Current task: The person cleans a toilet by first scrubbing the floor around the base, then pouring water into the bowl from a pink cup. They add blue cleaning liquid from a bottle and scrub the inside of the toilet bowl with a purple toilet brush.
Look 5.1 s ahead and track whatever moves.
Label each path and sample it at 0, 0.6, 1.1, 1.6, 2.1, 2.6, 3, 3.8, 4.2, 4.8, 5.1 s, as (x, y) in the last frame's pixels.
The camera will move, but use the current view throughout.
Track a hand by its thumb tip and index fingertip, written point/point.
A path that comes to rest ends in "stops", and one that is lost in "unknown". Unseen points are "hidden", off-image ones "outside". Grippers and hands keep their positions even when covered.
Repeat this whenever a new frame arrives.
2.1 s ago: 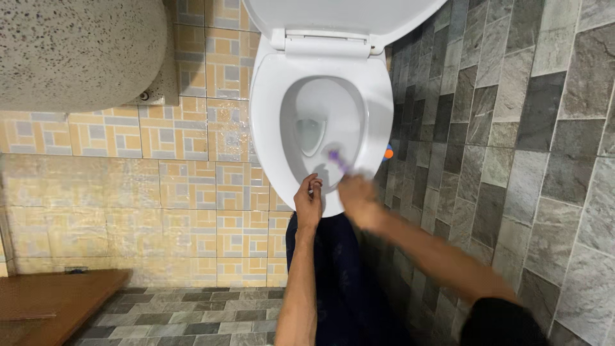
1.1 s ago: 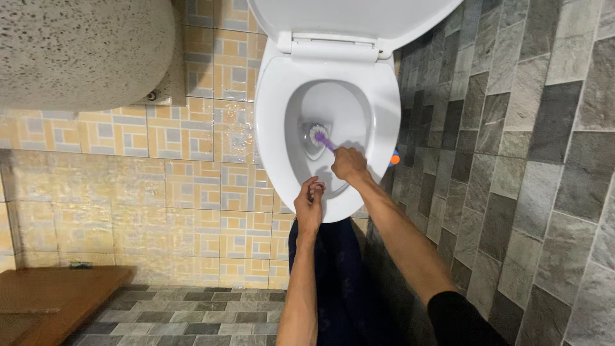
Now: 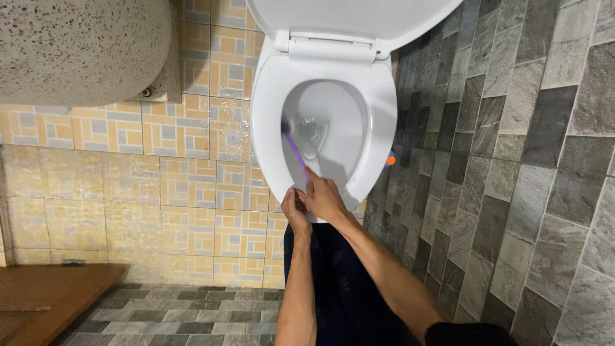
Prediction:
purple toilet brush: (300, 159) (303, 160) (318, 189) (333, 193) (332, 193) (334, 177) (360, 135) (344, 152) (352, 123) (331, 132) (319, 158)
left hand: (288, 190)/(303, 197) (289, 188)/(303, 197) (290, 188)/(303, 197) (290, 188)/(302, 196) (290, 187)/(302, 196) (291, 188)/(303, 195) (290, 188)/(303, 196) (296, 187)/(305, 192) (302, 184)/(297, 172) (297, 171)/(285, 148) (301, 170)/(299, 152)
right hand: (310, 187)/(309, 169) (315, 185)/(312, 168) (333, 211)/(325, 195) (346, 211)/(344, 210) (346, 211)/(348, 210) (347, 192)/(347, 190) (368, 160)/(369, 156) (355, 171)/(350, 159) (366, 149)/(365, 134) (340, 155)/(339, 143) (327, 172)/(326, 162)

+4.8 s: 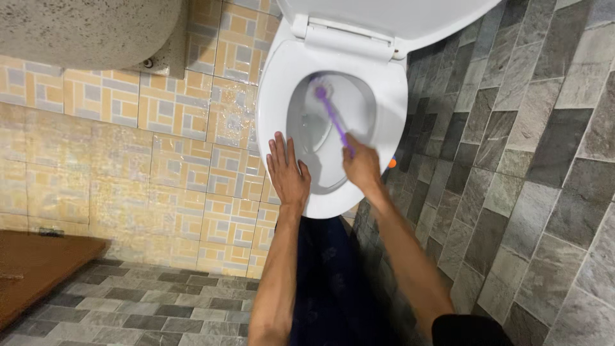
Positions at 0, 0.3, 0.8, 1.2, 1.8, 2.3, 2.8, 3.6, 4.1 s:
purple toilet brush: (338, 126) (323, 152) (314, 161) (314, 145) (312, 141) (310, 139) (305, 148) (315, 148) (318, 143)
left hand: (299, 163)/(289, 138) (302, 162)/(303, 143) (309, 160)/(310, 150) (321, 159)/(320, 163) (315, 149)/(320, 151) (307, 150)/(316, 150) (312, 161)/(320, 159) (318, 157)/(323, 156) (316, 152)/(327, 150)
right hand: (345, 151)/(346, 138) (330, 167)/(330, 156) (320, 177)/(318, 170) (316, 166)/(316, 161) (317, 156)/(313, 151) (311, 152)/(307, 150) (316, 170)/(313, 157) (316, 172)/(316, 160) (318, 166)/(320, 159)

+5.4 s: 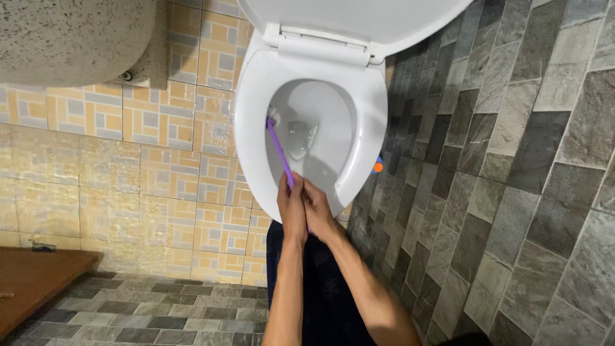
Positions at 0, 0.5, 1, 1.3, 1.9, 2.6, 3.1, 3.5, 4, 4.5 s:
purple toilet brush: (287, 170) (291, 151) (305, 144) (299, 148) (290, 188) (294, 188) (301, 186) (305, 177) (331, 173) (321, 186)
left hand: (298, 179)/(290, 169) (291, 164)/(290, 152) (300, 154)/(301, 143) (287, 160)/(295, 145) (290, 187)/(299, 185) (296, 188)/(305, 189) (306, 187)/(313, 186) (306, 182)/(319, 182) (323, 185)/(341, 185) (314, 185)/(332, 190)
right hand: (296, 191)/(291, 173) (295, 172)/(292, 152) (308, 155)/(302, 141) (304, 158)/(301, 141) (295, 204)/(288, 187) (304, 218)/(303, 204) (310, 214)/(312, 208) (315, 200)/(316, 196) (334, 197)/(337, 194) (325, 222)/(329, 208)

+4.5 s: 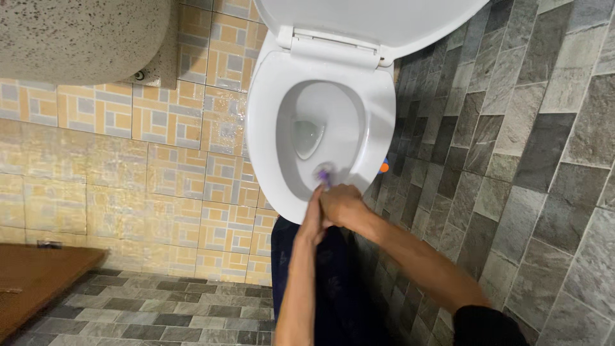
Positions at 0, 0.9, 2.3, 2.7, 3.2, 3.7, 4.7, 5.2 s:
purple toilet brush: (329, 186) (346, 136) (340, 105) (327, 118) (327, 128) (320, 131) (300, 160) (293, 162)
left hand: (321, 185)/(338, 191) (340, 155)/(351, 148) (334, 130)/(346, 118) (328, 128)/(342, 123) (330, 137)/(341, 134) (320, 145)/(329, 138) (300, 168)/(302, 162) (290, 177)/(297, 171)
right hand: (332, 221)/(336, 208) (346, 157)/(350, 146) (350, 120)/(347, 108) (338, 130)/(338, 124) (340, 133)/(340, 131) (330, 149)/(328, 139) (302, 170)/(302, 164) (294, 179)/(296, 166)

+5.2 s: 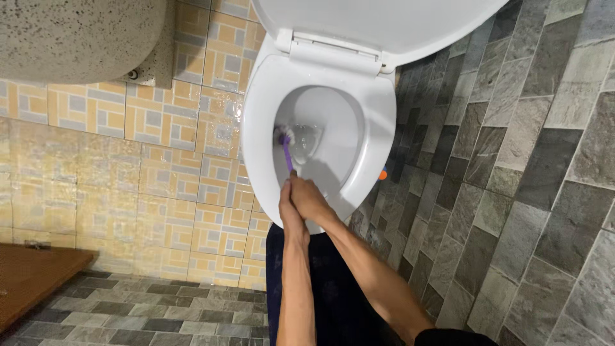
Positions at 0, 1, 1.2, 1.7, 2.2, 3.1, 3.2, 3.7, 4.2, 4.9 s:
purple toilet brush: (291, 168) (323, 148) (328, 140) (326, 137) (331, 131) (325, 130) (322, 125) (318, 132) (321, 135) (325, 127)
left hand: (288, 184)/(295, 178) (325, 165)/(336, 163) (326, 165)/(339, 161) (328, 155)/(340, 147) (337, 150)/(356, 142) (329, 156)/(340, 146) (328, 153)/(338, 141) (320, 156)/(334, 148) (322, 157)/(338, 148) (327, 155)/(340, 146)
right hand: (292, 186)/(294, 172) (330, 171)/(331, 162) (330, 165)/(333, 158) (331, 149)/(336, 144) (346, 132)/(345, 133) (337, 140)/(337, 138) (336, 134)/(335, 132) (332, 137)/(330, 138) (333, 142)/(330, 138) (338, 136)/(332, 128)

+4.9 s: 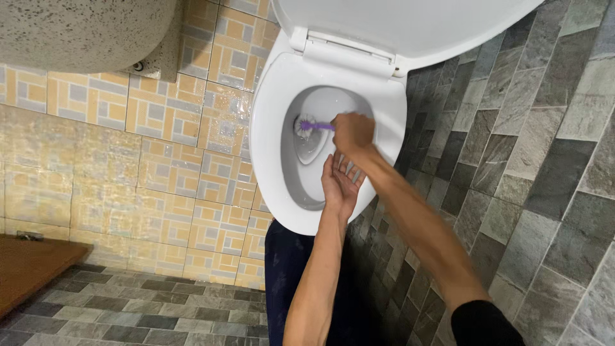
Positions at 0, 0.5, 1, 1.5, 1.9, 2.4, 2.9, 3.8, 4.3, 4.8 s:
purple toilet brush: (328, 126) (318, 175) (301, 184) (315, 200) (347, 170) (345, 188) (327, 202) (351, 150) (344, 146) (330, 148)
left hand: (330, 155)/(342, 146) (326, 178)/(323, 175) (314, 190)/(309, 186) (328, 193)/(332, 201) (331, 176)/(348, 171) (346, 179)/(353, 182) (320, 201)/(327, 196) (349, 170)/(349, 153) (350, 171)/(347, 151) (335, 171)/(337, 154)
right hand: (341, 135)/(335, 128) (324, 208)/(323, 196) (308, 220)/(309, 213) (336, 216)/(336, 218) (352, 179)/(357, 177) (355, 189)/(364, 194) (332, 219)/(340, 219) (352, 166)/(350, 152) (349, 169)/(345, 150) (335, 169)/(331, 152)

